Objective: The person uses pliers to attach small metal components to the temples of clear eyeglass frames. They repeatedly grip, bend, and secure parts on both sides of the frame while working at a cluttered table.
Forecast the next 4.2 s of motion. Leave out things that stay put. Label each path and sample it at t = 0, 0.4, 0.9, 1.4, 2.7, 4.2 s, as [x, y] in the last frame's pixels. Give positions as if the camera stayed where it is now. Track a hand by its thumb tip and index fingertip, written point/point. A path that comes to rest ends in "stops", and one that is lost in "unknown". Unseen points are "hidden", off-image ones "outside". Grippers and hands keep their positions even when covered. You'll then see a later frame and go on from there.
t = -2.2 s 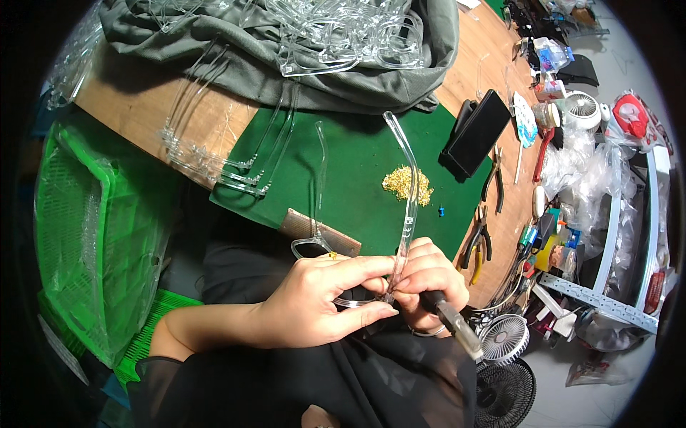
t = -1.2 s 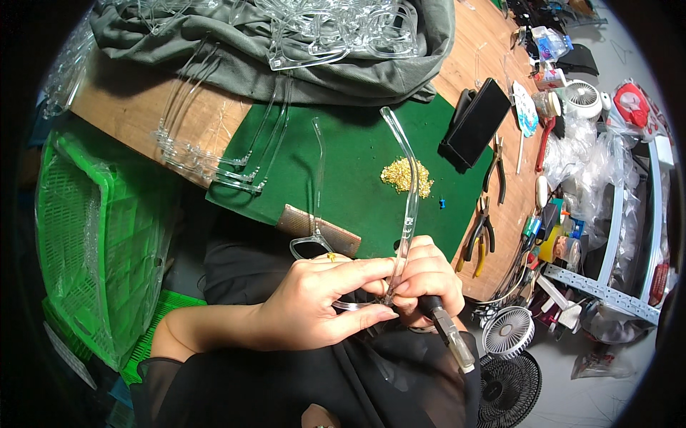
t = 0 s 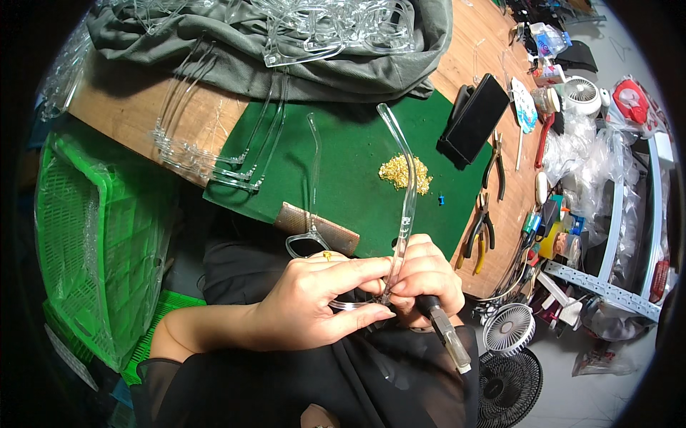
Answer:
clear eyeglass frame: [356, 248] [356, 247] [359, 248] [352, 250] [305, 173] [289, 187]
black-handled pliers with white jaws: [439, 321] [440, 318] [450, 313] [399, 296] [367, 309] [354, 271]
left hand: [377, 314]/[390, 259] [378, 312]/[392, 260] [377, 315]/[394, 258] [360, 303]/[385, 247] [361, 244]/[369, 220] [329, 222]/[342, 194]
right hand: [377, 297]/[395, 287] [376, 296]/[396, 284] [392, 303]/[402, 281] [383, 312]/[390, 293] [355, 343]/[341, 353] [354, 286]/[333, 321]

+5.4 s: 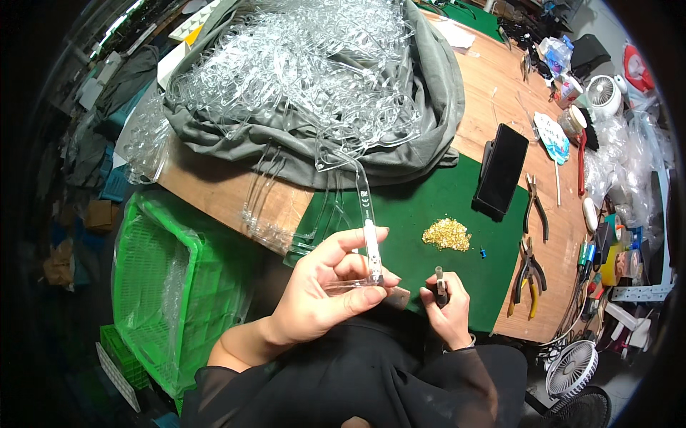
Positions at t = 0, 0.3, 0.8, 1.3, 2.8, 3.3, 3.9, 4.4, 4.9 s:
clear eyeglass frame: [367, 244] [368, 265] [387, 262] [388, 236] [414, 245] [408, 254] [394, 256] [290, 311] [293, 229]
black-handled pliers with white jaws: [441, 289] [447, 292] [461, 293] [438, 315] [444, 298] [441, 303] [424, 302] [456, 287] [477, 274]
left hand: [380, 296]/[376, 229] [365, 306]/[381, 241] [381, 292]/[399, 263] [391, 263]/[397, 241] [419, 297]/[435, 249] [416, 305]/[440, 264] [399, 308]/[420, 270] [320, 350]/[309, 301] [324, 251]/[318, 208]
right hand: [422, 290]/[432, 282] [425, 292]/[434, 284] [437, 288]/[443, 286] [428, 296]/[436, 296] [434, 306]/[438, 297] [429, 308]/[437, 297] [416, 307]/[427, 299] [439, 294]/[444, 285] [451, 282]/[456, 275]

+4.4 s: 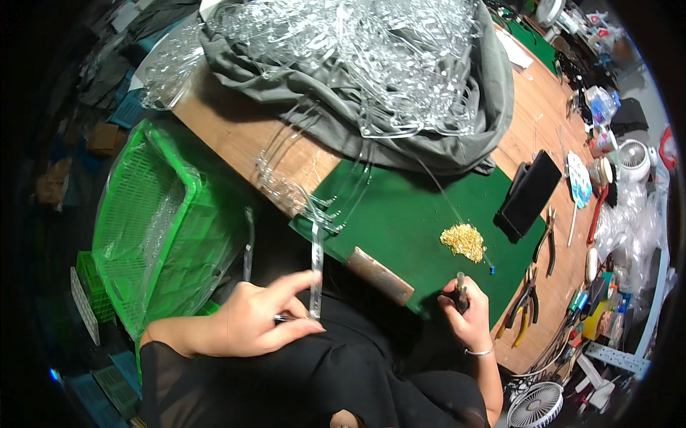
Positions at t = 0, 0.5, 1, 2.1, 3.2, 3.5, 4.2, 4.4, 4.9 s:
clear eyeglass frame: [292, 280] [311, 189] [303, 208] stops
black-handled pliers with white jaws: [461, 295] [485, 287] [478, 303] hidden [460, 260] [459, 266] [447, 268] [447, 266] [474, 335]
clear eyeglass frame: hidden [399, 127] [413, 132] [409, 265] [375, 258] [376, 259] [376, 262] [384, 262] [401, 279]
left hand: [316, 332]/[316, 274] [337, 222]/[346, 174] [419, 112]/[414, 125] [426, 341]/[452, 284] [399, 310]/[412, 236] [401, 308]/[412, 235] [404, 318]/[415, 236] [416, 323]/[431, 243] [423, 331]/[439, 266]
right hand: [442, 297]/[449, 290] [458, 288]/[463, 283] [450, 296]/[458, 294] [439, 283]/[449, 247] [457, 269]/[460, 261] [457, 275]/[459, 265] [448, 278]/[452, 266] [449, 276]/[453, 265] [432, 303]/[444, 302]

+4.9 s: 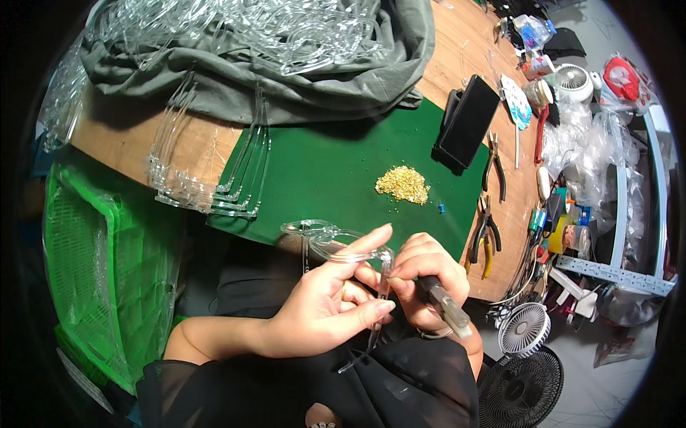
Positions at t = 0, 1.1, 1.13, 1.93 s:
black-handled pliers with white jaws: [442, 301] [436, 325] [437, 325] [443, 326]
left hand: [383, 307]/[380, 228] [381, 325]/[388, 249] [381, 325]/[388, 250] [370, 330]/[384, 252]
right hand: [383, 276]/[396, 272] [374, 294]/[394, 289] [375, 294]/[395, 290] [384, 304]/[397, 289]

